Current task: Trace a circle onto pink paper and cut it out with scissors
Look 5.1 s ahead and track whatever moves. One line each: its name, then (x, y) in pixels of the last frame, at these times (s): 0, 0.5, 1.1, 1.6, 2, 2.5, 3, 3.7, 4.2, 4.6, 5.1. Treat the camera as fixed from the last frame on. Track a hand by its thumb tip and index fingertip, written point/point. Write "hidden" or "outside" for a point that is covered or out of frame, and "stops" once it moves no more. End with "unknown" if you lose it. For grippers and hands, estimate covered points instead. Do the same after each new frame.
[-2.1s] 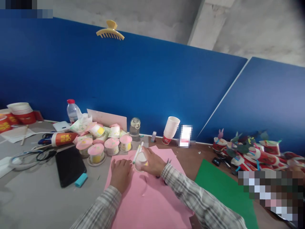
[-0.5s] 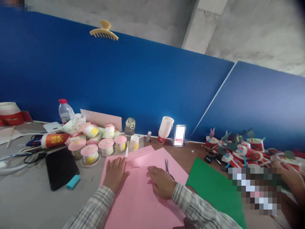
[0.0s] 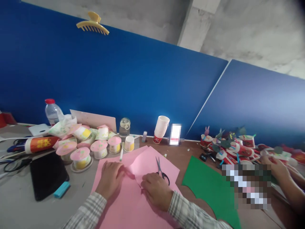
black-handled scissors: (161, 172) (161, 172) (161, 172) (156, 172) (159, 172) (152, 166) (146, 177) (145, 171) (142, 173) (140, 174) (139, 176)
pink paper sheet with scalloped edge: (145, 189) (145, 186) (144, 186) (145, 185) (148, 181) (152, 180) (153, 176) (153, 174) stops
left hand: (124, 172)/(123, 167) (125, 170)/(125, 172) (120, 176)/(126, 165) (126, 170)/(127, 165) (126, 170)/(126, 166) (129, 172)/(126, 167) (124, 169)/(123, 158) (129, 171)/(128, 156) (130, 182)/(129, 154) (130, 183)/(130, 157) (128, 185)/(135, 166)
right hand: (143, 192)/(139, 190) (135, 188)/(132, 173) (148, 165)/(146, 163) (154, 176)/(155, 172) (158, 178)/(160, 173) (150, 183)/(145, 173) (149, 187)/(138, 193) (145, 187)/(136, 186) (145, 195)/(134, 189) (143, 197)/(135, 189) (141, 197)/(136, 192)

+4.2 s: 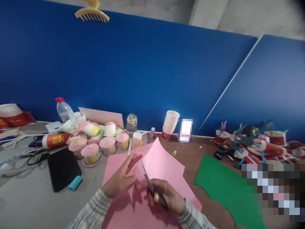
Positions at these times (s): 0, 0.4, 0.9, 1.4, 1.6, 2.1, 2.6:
black-handled scissors: (150, 184) (148, 184) (147, 185) (166, 168) (166, 168) (162, 167) (159, 167)
pink paper sheet with scalloped edge: (161, 174) (161, 174) (160, 174) (153, 178) stops
left hand: (138, 180)/(136, 152) (138, 181)/(137, 155) (136, 183)/(143, 163) (130, 169)/(132, 175) (134, 166)/(135, 162) (139, 175)/(138, 166) (137, 172)/(138, 166)
right hand: (154, 196)/(143, 188) (153, 197)/(143, 188) (150, 197)/(144, 190) (171, 171)/(161, 166) (170, 172)/(160, 167) (160, 175)/(159, 161) (162, 177)/(158, 162)

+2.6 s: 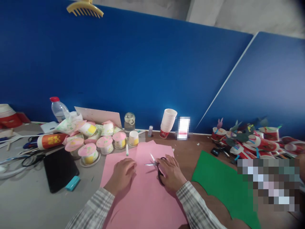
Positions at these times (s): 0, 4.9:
black-handled scissors: (157, 165) (147, 146)
pink paper sheet with scalloped edge: (150, 175) (174, 169)
right hand: (160, 175)/(156, 160) (127, 167)/(125, 165)

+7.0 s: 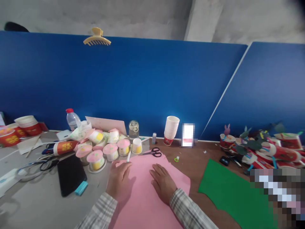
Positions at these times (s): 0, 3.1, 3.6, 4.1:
thin grey ring: (97, 170) (97, 170) (97, 164) (97, 157)

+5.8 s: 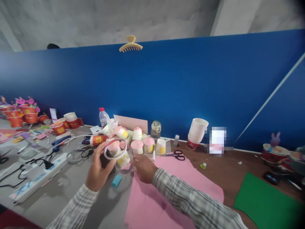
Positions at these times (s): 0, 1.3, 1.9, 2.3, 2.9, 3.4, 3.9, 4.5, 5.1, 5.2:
thin grey ring: (115, 149) (135, 168) (154, 163) (157, 169) (156, 168) (157, 169) (167, 181) (188, 192) (182, 204) (182, 204)
pink paper sheet with scalloped edge: (206, 188) (206, 188) (207, 195) (212, 188) stops
large pink paper sheet: (164, 198) (164, 198) (170, 204) stops
left hand: (114, 160)/(105, 143) (132, 178)/(127, 160) (152, 171)/(148, 157) (156, 178)/(151, 160) (155, 176)/(150, 160) (156, 178)/(150, 160) (166, 193)/(160, 169) (171, 223)/(170, 183) (168, 225)/(171, 186) unknown
right hand: (136, 169)/(129, 164) (153, 160)/(149, 161) (174, 225)/(162, 201) (189, 190)/(184, 189) (162, 176)/(161, 165) (175, 194)/(174, 172) (178, 197)/(171, 186) (191, 181)/(187, 180) (185, 190)/(183, 181) (187, 194)/(185, 181)

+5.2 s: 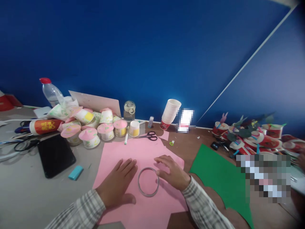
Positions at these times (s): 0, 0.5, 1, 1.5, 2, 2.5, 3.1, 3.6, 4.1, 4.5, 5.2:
right hand: (154, 171)/(153, 160) (151, 197)/(145, 172) (152, 190)/(147, 166) (158, 164)/(151, 162) (155, 168)/(150, 161) (155, 167)/(150, 161) (156, 166)/(151, 160) (155, 166)/(150, 160) (155, 167)/(150, 160) (156, 167)/(151, 161) (157, 169)/(151, 161)

